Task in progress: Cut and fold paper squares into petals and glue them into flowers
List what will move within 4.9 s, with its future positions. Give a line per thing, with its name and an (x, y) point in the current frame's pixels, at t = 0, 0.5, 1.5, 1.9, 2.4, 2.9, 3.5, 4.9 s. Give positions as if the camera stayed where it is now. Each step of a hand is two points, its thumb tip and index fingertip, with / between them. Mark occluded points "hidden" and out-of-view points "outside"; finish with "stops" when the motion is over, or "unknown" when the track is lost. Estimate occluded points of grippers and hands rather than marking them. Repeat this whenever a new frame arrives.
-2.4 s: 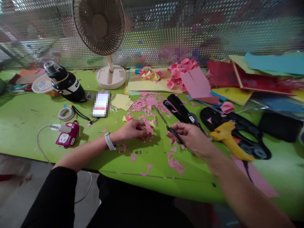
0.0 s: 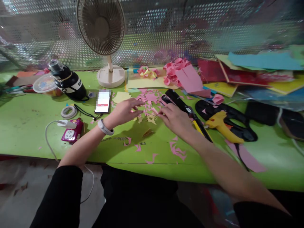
narrow pink paper strip: (138, 107) (143, 119) (130, 114) (129, 115) (129, 114) (110, 89) (101, 84) (144, 114)
thin wooden stick: hidden hidden hidden hidden hidden (132, 91) (134, 101) (147, 113)
left hand: (143, 112)/(145, 106) (140, 121)/(142, 122) (129, 117)/(128, 118) (128, 117)/(128, 115) (128, 116)/(128, 118) (111, 97)/(112, 97) (103, 92)/(104, 91) (144, 117)/(145, 114)
right hand: (159, 114)/(158, 116) (151, 115)/(149, 119) (134, 114)/(136, 114) (133, 113)/(134, 113) (132, 114)/(133, 114) (138, 96)/(138, 95) (137, 101)/(137, 99) (148, 115)/(145, 116)

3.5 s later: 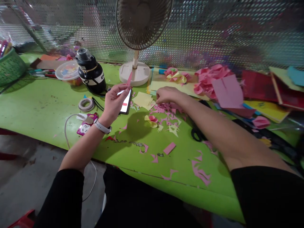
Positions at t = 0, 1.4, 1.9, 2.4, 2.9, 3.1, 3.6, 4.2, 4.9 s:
narrow pink paper strip: (130, 80) (172, 123) (173, 125) (174, 128) (176, 133) (176, 133) (177, 136) (175, 136) (174, 136)
thin wooden stick: (155, 103) (176, 122) (177, 121) (178, 121) (180, 122) (180, 122) (179, 122) hidden hidden
left hand: (130, 90)/(130, 89) (172, 127)/(173, 123) (172, 127)/(173, 124) (173, 128)/(173, 126) (175, 131)/(174, 126) (174, 131)/(176, 128) (174, 130)/(174, 127) (174, 132)/(172, 128) (174, 130)/(171, 129)
right hand: (158, 104)/(158, 102) (176, 125)/(171, 125) (174, 129)/(166, 128) (171, 131)/(164, 129) (173, 131)/(165, 131) (172, 133)/(163, 132) (173, 132)/(166, 132) (173, 132)/(167, 131) (171, 132)/(164, 131)

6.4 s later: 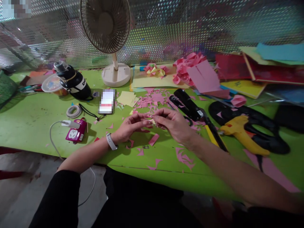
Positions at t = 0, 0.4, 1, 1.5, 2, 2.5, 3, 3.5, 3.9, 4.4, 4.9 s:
right hand: (152, 118)/(153, 118) (153, 115)/(156, 115) (156, 112)/(158, 112) (152, 118)/(152, 116) (149, 119)/(152, 117) (149, 120)/(152, 121) (148, 121)/(147, 123) (147, 123)/(145, 123) stops

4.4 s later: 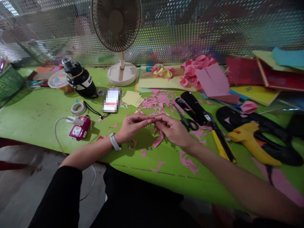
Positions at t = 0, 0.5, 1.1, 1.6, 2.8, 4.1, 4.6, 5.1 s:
right hand: (153, 123)/(149, 123) (153, 125)/(149, 124) (152, 126)/(148, 126) (152, 124)/(148, 126) (151, 122)/(148, 125) (154, 127)/(152, 128) (155, 127)/(151, 128) (162, 123)/(155, 121)

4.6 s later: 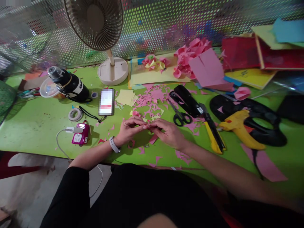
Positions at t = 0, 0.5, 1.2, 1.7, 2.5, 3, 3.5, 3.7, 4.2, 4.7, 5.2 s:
narrow pink paper strip: (148, 125) (149, 123) (149, 124) (134, 110) (132, 108) (132, 108) (132, 108) (129, 108) hidden hidden hidden
thin wooden stick: hidden (152, 123) (150, 125) (149, 126) (164, 111) (156, 91) (144, 86) (146, 85) (181, 111) (208, 102) (220, 104)
small yellow and pink paper flower: (136, 114) (136, 114) (136, 114) (136, 114) (136, 114) (136, 114) (136, 114) (136, 114) (135, 116) (137, 117) (141, 109)
left hand: (147, 128)/(145, 125) (146, 128)/(146, 124) (148, 129)/(150, 125) (135, 114)/(136, 109) (132, 110)/(133, 108) (132, 111)/(134, 108) (131, 111)/(133, 108) (130, 110)/(131, 106) (129, 117)/(136, 112) (133, 116)/(136, 112) (135, 113)/(133, 109)
right hand: (149, 129)/(146, 130) (155, 125)/(148, 123) (153, 128)/(148, 126) (154, 128)/(150, 129) (166, 113)/(162, 115) (159, 95)/(155, 94) (147, 87)/(145, 89) (150, 86)/(149, 87) (179, 113)/(175, 114) (204, 103)/(201, 103) (218, 107)/(212, 105)

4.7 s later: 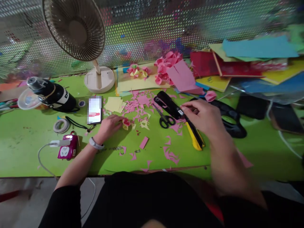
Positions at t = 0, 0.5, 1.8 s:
thin wooden stick: (185, 106) (194, 108) (200, 99)
small yellow and pink paper flower: (126, 124) (129, 116) (127, 116)
right hand: (183, 107)/(180, 107) (193, 110)/(189, 109) (198, 103)/(202, 102)

